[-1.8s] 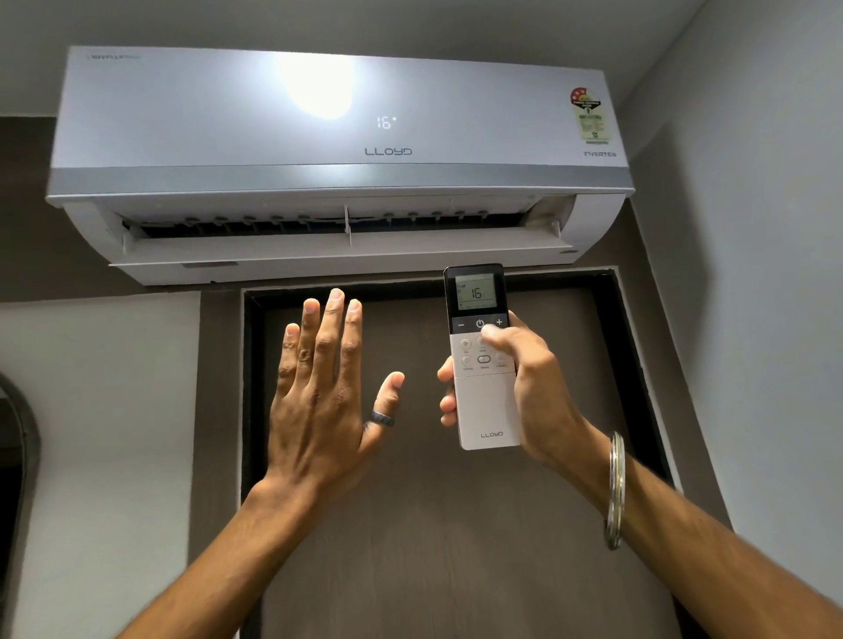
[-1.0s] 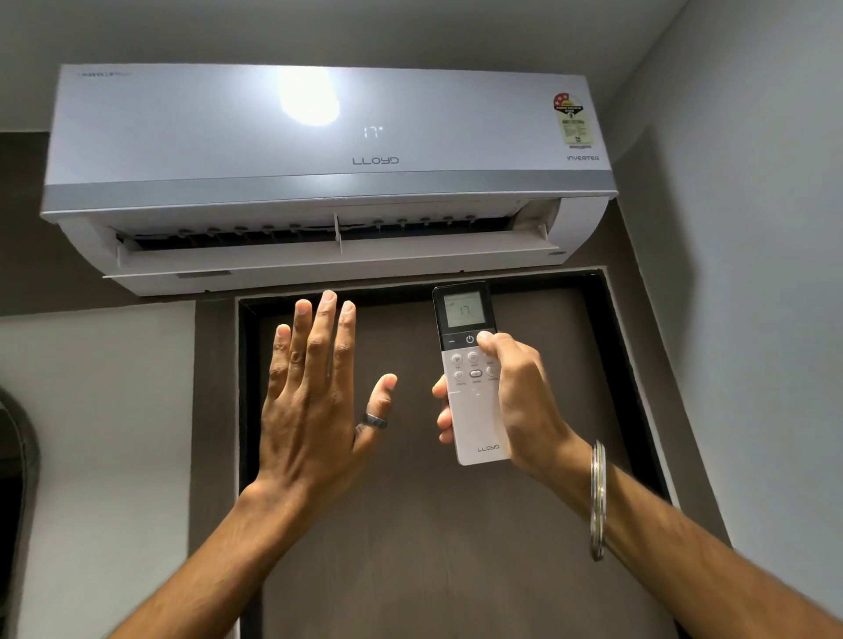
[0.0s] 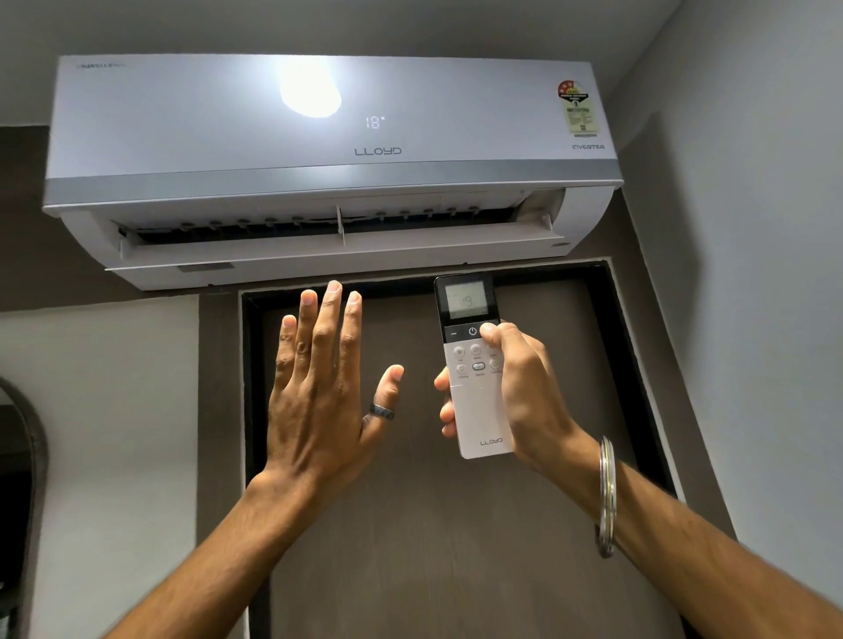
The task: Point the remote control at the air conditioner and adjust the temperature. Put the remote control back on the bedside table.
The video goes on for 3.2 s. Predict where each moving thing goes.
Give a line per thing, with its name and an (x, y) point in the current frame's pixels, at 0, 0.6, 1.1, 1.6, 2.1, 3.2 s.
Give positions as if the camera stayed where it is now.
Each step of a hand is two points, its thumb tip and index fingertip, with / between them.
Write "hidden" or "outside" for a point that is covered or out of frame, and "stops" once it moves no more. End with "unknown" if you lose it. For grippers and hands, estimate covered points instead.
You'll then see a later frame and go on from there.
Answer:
white and black air conditioner remote: (478, 365) (465, 364) (452, 357) (451, 357) (539, 607) hidden
left hand: (390, 366)/(343, 297) (376, 361)/(328, 293) (371, 345)/(323, 274) (372, 355)/(327, 284) (480, 637)/(435, 548) outside
right hand: (486, 325)/(456, 354) (470, 324)/(443, 352) (459, 317)/(429, 344) (406, 341)/(437, 330) (519, 606)/(547, 593) unknown

